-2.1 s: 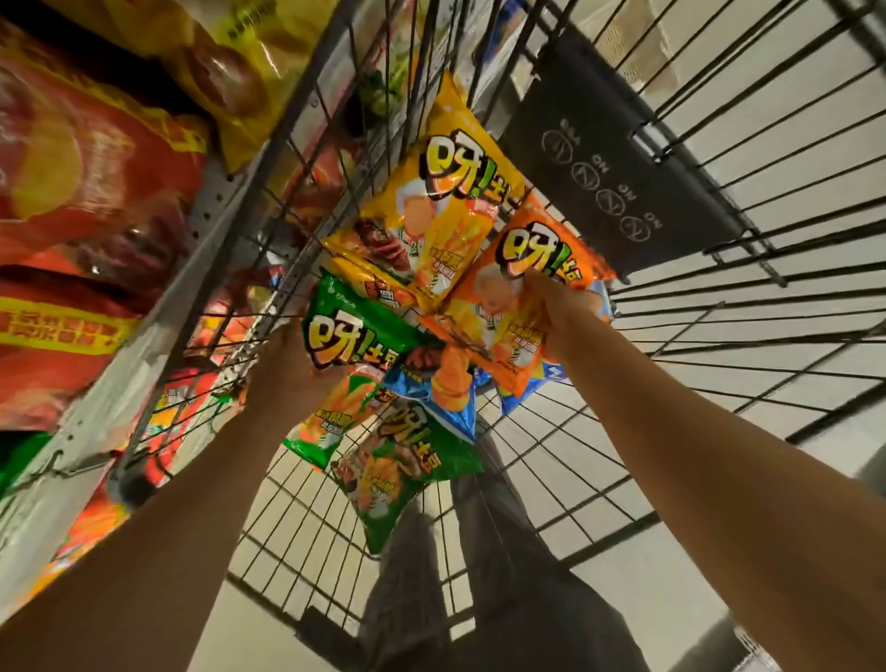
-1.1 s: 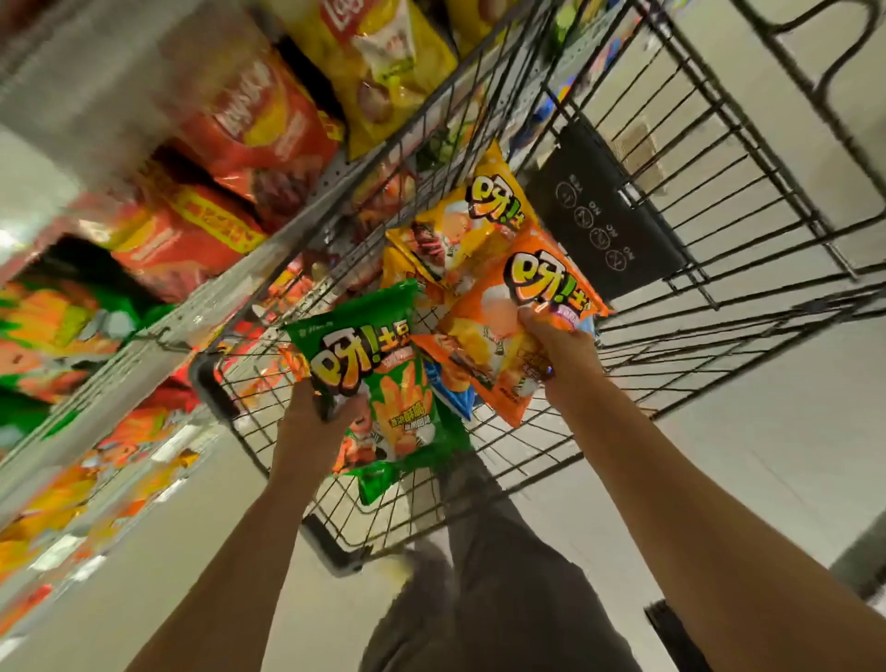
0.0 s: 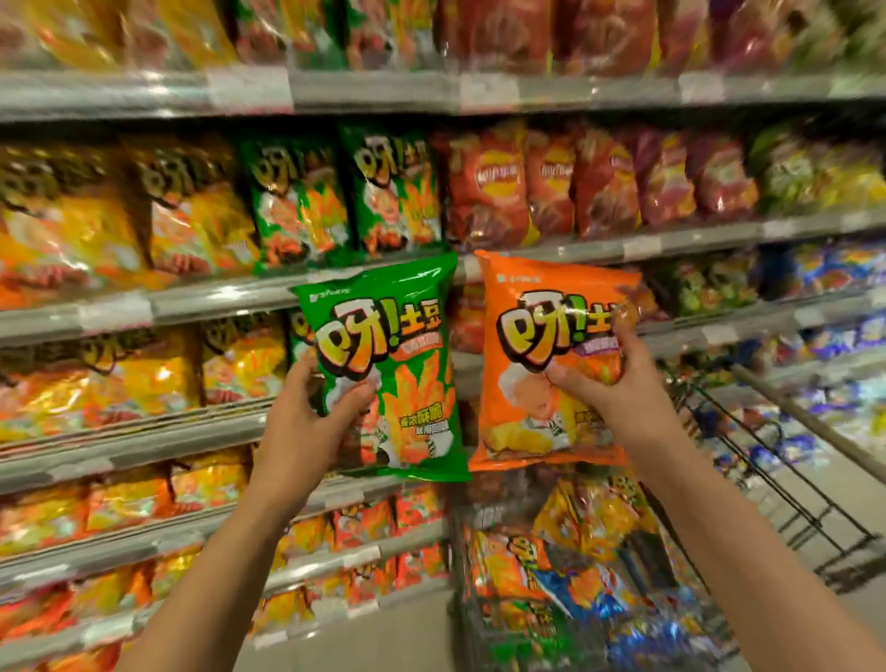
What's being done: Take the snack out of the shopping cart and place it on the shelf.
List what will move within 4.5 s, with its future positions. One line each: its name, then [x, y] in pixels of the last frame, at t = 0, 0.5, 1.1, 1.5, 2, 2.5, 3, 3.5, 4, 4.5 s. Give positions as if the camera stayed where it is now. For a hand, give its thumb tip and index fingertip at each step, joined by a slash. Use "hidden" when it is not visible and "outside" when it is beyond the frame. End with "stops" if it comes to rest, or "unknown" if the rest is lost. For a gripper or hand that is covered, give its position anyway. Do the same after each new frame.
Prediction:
green potato snack bag: [390, 367] [305, 230] outside outside outside [396, 12] [385, 5] hidden hidden hidden
orange potato snack bag: [554, 363] [475, 220] [480, 18] outside outside outside outside outside outside outside
left hand: [369, 382]/[348, 361] [277, 241]/[251, 216] outside outside outside outside [392, 19]/outside [165, 61]/[149, 37] outside outside
right hand: [547, 362]/[598, 307] [476, 204]/[532, 155] outside outside outside outside outside outside outside outside

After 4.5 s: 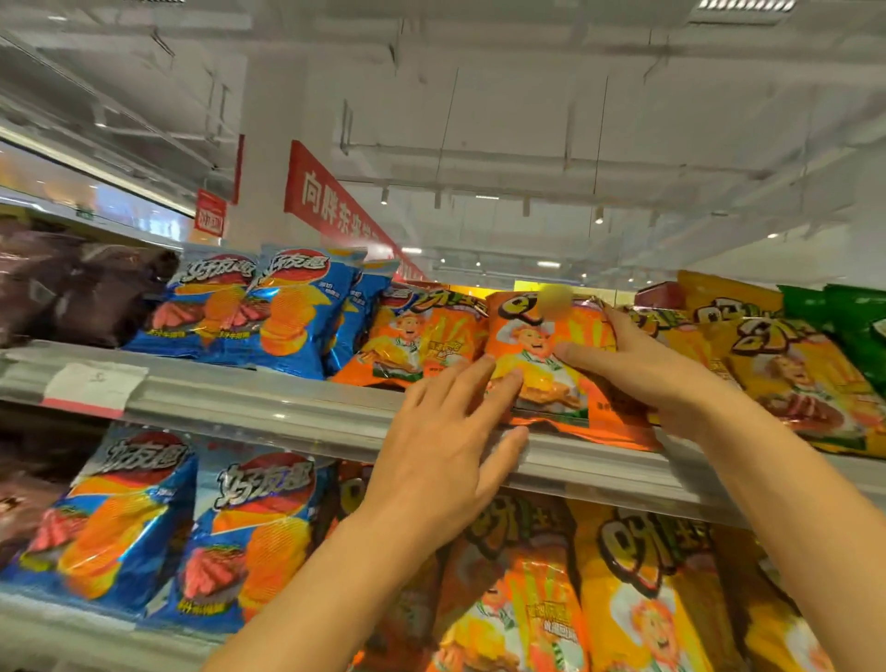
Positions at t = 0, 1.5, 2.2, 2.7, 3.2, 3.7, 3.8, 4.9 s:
left hand: [517, 425]/[508, 369] outside outside outside outside outside outside unknown
right hand: [546, 345]/[589, 309] outside unknown

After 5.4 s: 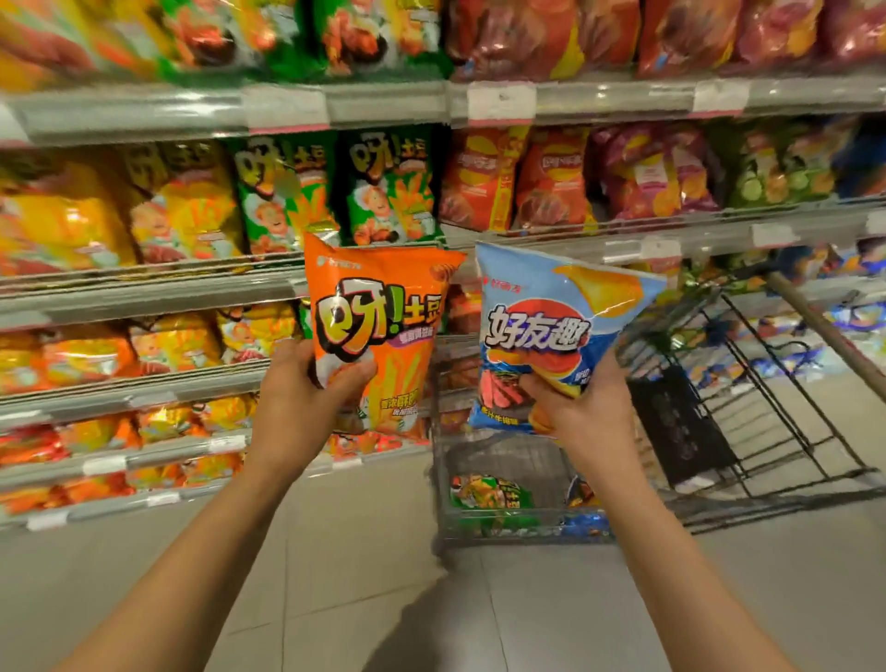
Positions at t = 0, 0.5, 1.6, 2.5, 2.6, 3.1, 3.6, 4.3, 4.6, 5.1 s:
orange potato snack bag: [381, 337] outside hidden hidden hidden hidden hidden hidden hidden hidden
blue chip bag: [550, 346] [155, 314] hidden hidden hidden hidden hidden hidden hidden hidden
left hand: [371, 355]/[358, 361] outside unknown
right hand: [524, 377]/[557, 332] [132, 369]/[159, 291] unknown

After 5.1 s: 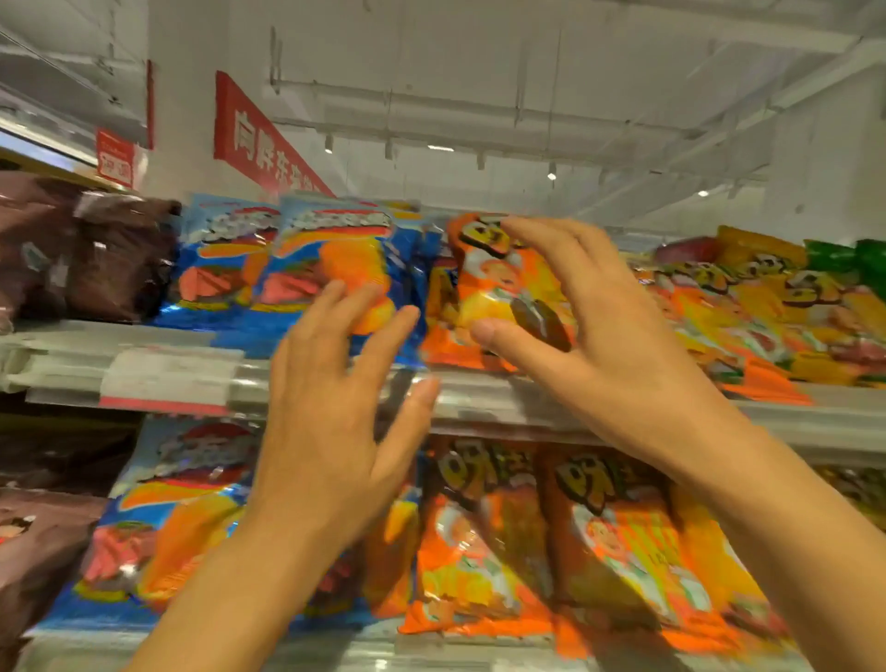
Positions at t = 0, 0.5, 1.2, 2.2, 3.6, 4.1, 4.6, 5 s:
left hand: [450, 391]/[427, 323] outside outside outside outside outside outside outside
right hand: [495, 331]/[519, 234] outside outside outside outside outside outside outside

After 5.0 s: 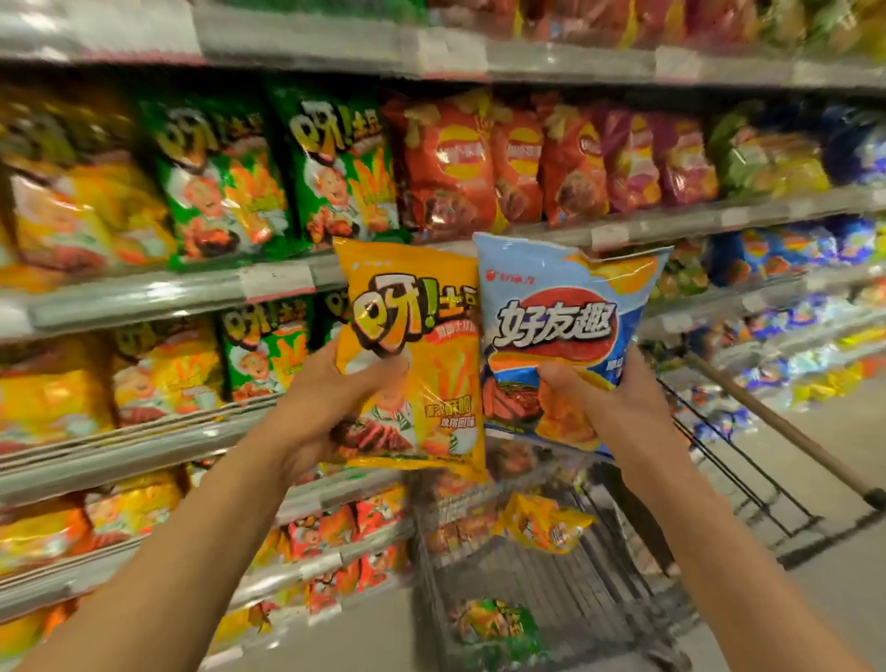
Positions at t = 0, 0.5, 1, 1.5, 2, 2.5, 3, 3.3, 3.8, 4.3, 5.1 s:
yellow potato snack bag: [413, 358] [168, 178] outside outside outside outside outside outside stops
blue chip bag: [561, 346] [372, 134] outside outside outside outside outside outside outside hidden outside
left hand: [404, 354]/[390, 325] [120, 151]/[110, 117] outside outside outside outside outside outside outside unknown
right hand: [539, 357]/[572, 317] [341, 134]/[387, 99] outside outside outside outside outside outside unknown

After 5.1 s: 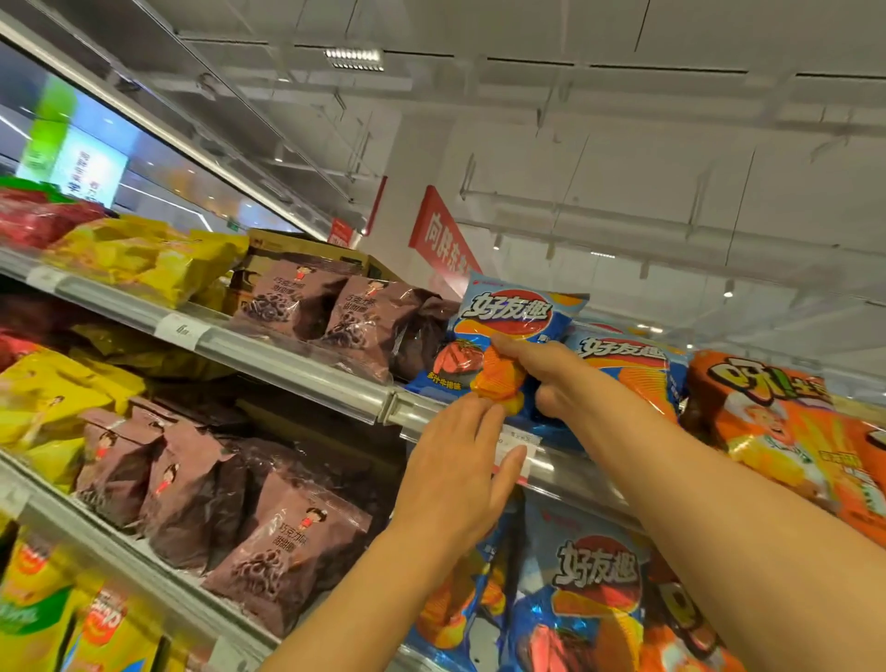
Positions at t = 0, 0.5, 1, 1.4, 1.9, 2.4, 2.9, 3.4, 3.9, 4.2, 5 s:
left hand: [519, 444]/[502, 404] [518, 445]/[496, 409] [599, 461]/[575, 407] [750, 541]/[706, 481] unknown
right hand: [484, 341]/[495, 348] [490, 357]/[505, 325] [608, 429]/[623, 378] [748, 480]/[738, 421] unknown

